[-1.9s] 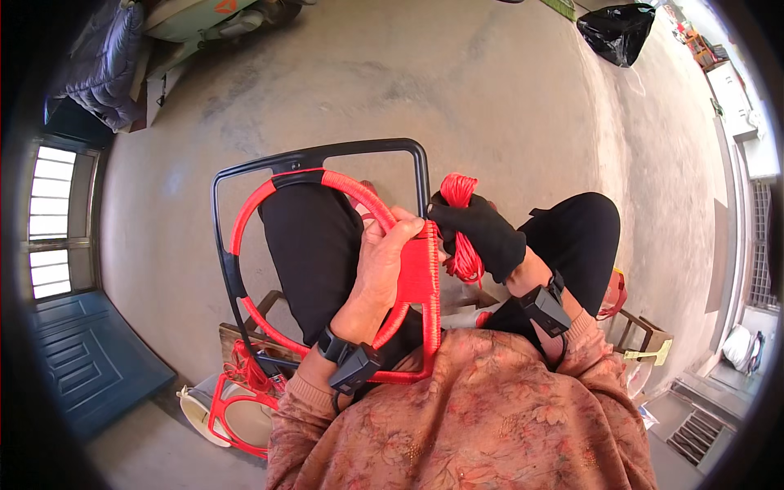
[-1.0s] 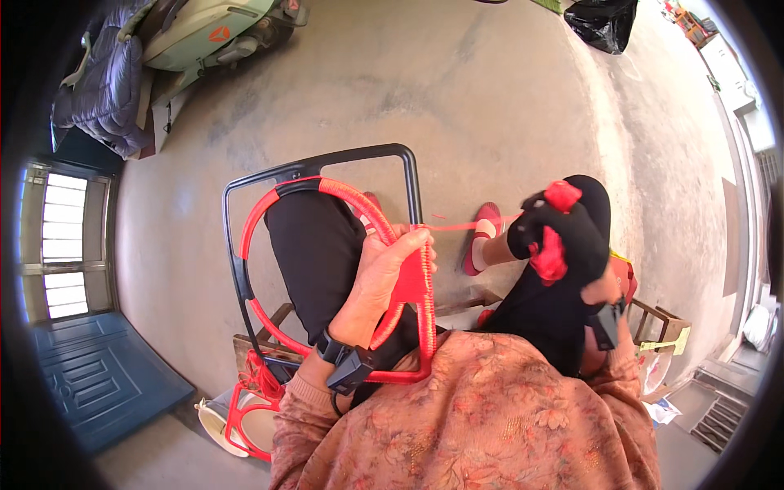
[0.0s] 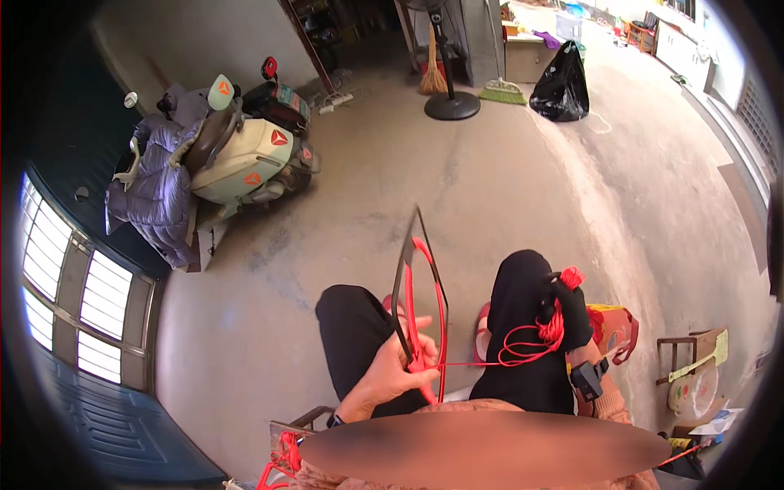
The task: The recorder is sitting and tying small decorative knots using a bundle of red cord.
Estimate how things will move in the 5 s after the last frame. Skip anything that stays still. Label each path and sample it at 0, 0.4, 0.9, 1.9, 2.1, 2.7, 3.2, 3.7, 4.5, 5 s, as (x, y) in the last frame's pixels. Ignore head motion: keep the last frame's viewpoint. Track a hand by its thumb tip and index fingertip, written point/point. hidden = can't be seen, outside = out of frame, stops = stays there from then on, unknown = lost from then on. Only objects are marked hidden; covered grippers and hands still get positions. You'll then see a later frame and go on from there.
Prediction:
bundle of red cord: (557, 312) (553, 319) (533, 337) (425, 377) (332, 380) (415, 314) (483, 280) (492, 335) (563, 275) (421, 309)
left hand: (440, 373)/(429, 321) (434, 342)/(422, 323) (443, 336)/(433, 320) (407, 369)/(424, 347) (286, 381)/(315, 374) (406, 328)/(401, 317) (398, 319)/(400, 317) (375, 344)/(394, 357) (375, 348)/(395, 328) (422, 315)/(426, 307)
right hand: (554, 280)/(548, 276) (546, 290)/(542, 287) (519, 310)/(514, 304) (447, 360)/(426, 337) (492, 375)/(441, 357) (437, 318)/(430, 299) (492, 267)/(490, 260) (488, 320)/(484, 321) (543, 256)/(543, 249) (435, 315)/(425, 289)

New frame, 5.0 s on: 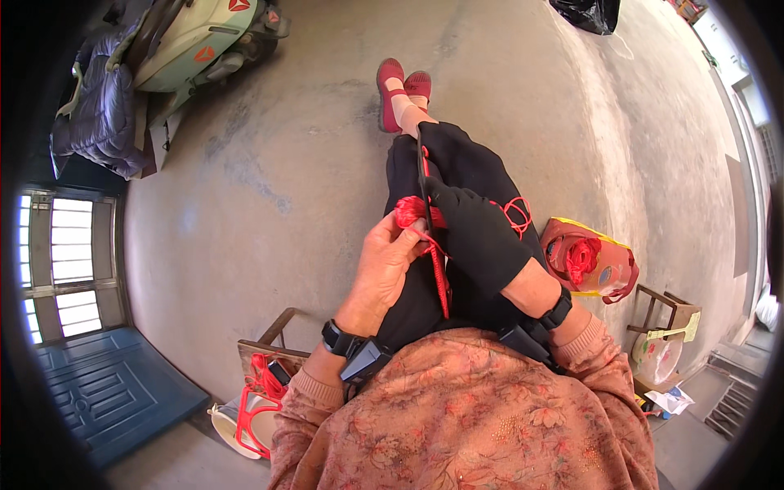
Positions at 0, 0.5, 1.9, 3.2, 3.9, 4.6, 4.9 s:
bundle of red cord: (419, 213) (330, 285) (412, 258) (617, 278) (444, 267) (462, 208) (421, 219)
left hand: (419, 221)/(424, 208) (333, 278)/(337, 254) (431, 255)/(413, 231) (440, 282)/(476, 301) (313, 330)/(335, 322) (402, 217)/(400, 185) (410, 217)/(416, 205)
right hand: (438, 223)/(427, 186) (465, 238)/(475, 160) (492, 300)/(482, 321) (609, 242)/(568, 226) (426, 271)/(439, 241) (455, 209)/(464, 175) (450, 228)/(444, 186)

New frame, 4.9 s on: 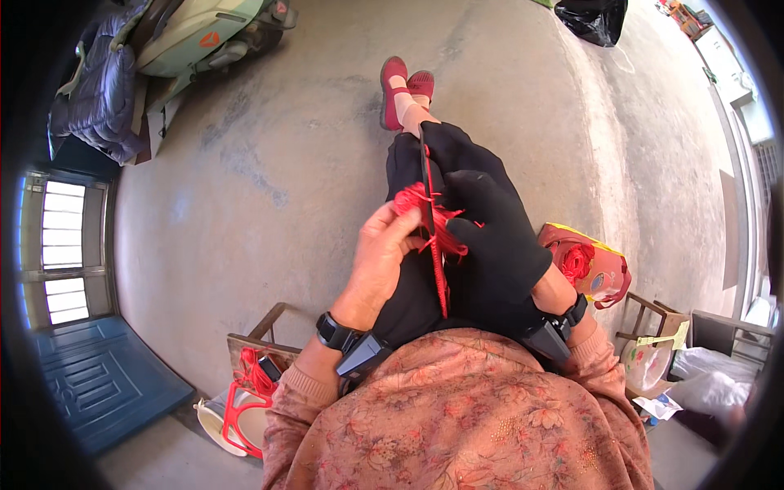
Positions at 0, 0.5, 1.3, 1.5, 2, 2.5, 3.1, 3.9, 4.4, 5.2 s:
bundle of red cord: (426, 216) (305, 342) (420, 251) (377, 237) (376, 211) (381, 216) (388, 219) (411, 207) (607, 291) (472, 265)
left hand: (415, 213)/(421, 202) (256, 304)/(290, 289) (440, 254)/(420, 235) (387, 229)/(373, 209) (381, 227)/(374, 202) (375, 229)/(370, 208) (386, 229)/(382, 212) (406, 224)/(403, 209) (401, 245)/(458, 262) (366, 340)/(377, 351)
right hand: (456, 225)/(452, 184) (435, 231)/(438, 167) (518, 364)/(505, 363) (538, 219)/(523, 202) (564, 312)/(554, 285) (611, 290)/(610, 263) (590, 268)/(589, 240) (436, 222)/(431, 200) (626, 241)/(576, 219) (456, 236)/(447, 228)

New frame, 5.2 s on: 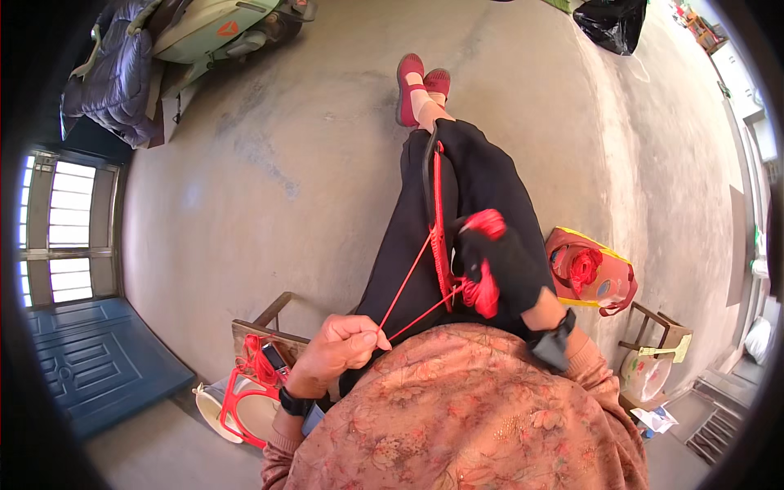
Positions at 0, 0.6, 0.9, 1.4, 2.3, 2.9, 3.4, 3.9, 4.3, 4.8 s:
bundle of red cord: (483, 262) (463, 198) (441, 196) (320, 367) (383, 219) (457, 186) (545, 269) (501, 246) (609, 211) (430, 204)
left hand: (373, 331)/(384, 343) (439, 216)/(437, 188) (421, 198)/(427, 188) (280, 377)/(325, 327) (400, 235)/(384, 204) (416, 212)/(415, 187) (390, 236)/(416, 263) (380, 295)/(390, 308) (353, 258)/(373, 258) (429, 212)/(433, 198)
right hand: (469, 232)/(460, 224) (477, 212)/(470, 183) (471, 217)/(460, 169) (432, 259)/(413, 217) (529, 245)/(522, 238) (486, 193)/(482, 173) (577, 234)/(529, 228) (498, 207)/(480, 214) (624, 181)/(605, 174) (458, 224)/(451, 187)

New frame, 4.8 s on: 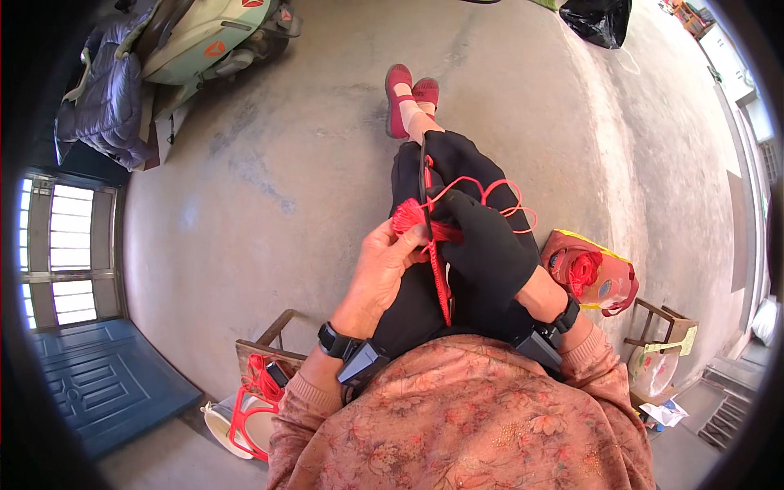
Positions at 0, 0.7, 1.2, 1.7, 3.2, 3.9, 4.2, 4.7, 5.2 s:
bundle of red cord: (421, 222) (158, 428) (397, 268) (333, 213) (533, 189) (439, 271) (458, 271) (456, 216) (339, 246)
left hand: (420, 229)/(424, 214) (114, 434)/(119, 412) (418, 261)/(403, 240) (351, 225)/(340, 206) (409, 233)/(421, 235) (326, 315)/(345, 312) (345, 347)/(359, 357) (426, 233)/(428, 210) (291, 214)/(322, 199)
right hand: (450, 240)/(441, 204) (411, 258)/(397, 223) (496, 317)/(483, 326) (491, 193)/(489, 160) (519, 196)/(517, 171) (432, 282)/(444, 248) (447, 268)/(458, 236) (464, 227)/(463, 186) (484, 219)/(493, 161)

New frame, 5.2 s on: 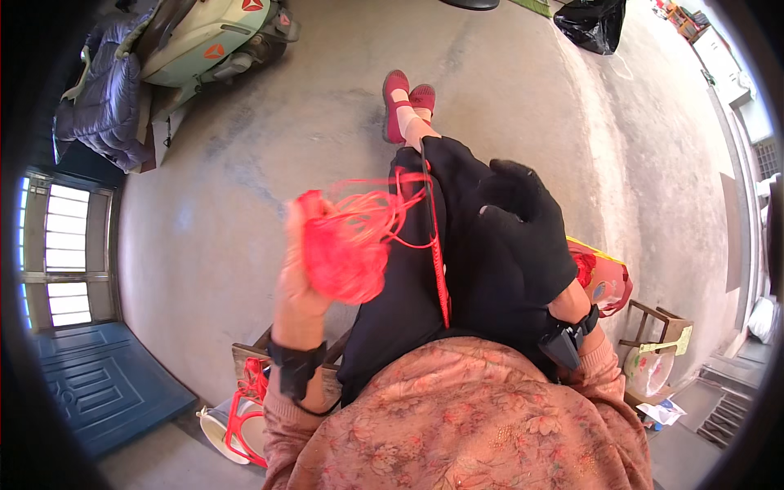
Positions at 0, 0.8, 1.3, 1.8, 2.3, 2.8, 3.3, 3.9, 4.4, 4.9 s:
bundle of red cord: (341, 247) (412, 258) (337, 203) (500, 177) (492, 276) (532, 240) (513, 207) (278, 302) (285, 276) (405, 260)
left hand: (294, 215)/(323, 201) (433, 263)/(416, 232) (340, 217)/(324, 189) (396, 226)/(384, 188) (331, 271)/(367, 280) (366, 314)/(377, 334) (394, 215)/(395, 180) (208, 273)/(230, 254) (279, 247)/(281, 228) (426, 249)/(407, 235)
right hand: (481, 220)/(490, 165) (498, 335)/(492, 338) (485, 190)/(487, 174) (510, 187)/(512, 166) (479, 270)/(469, 261) (539, 236)/(543, 203) (525, 199)/(516, 175) (454, 202)/(465, 152) (483, 341)/(462, 336) (567, 362)/(545, 370)

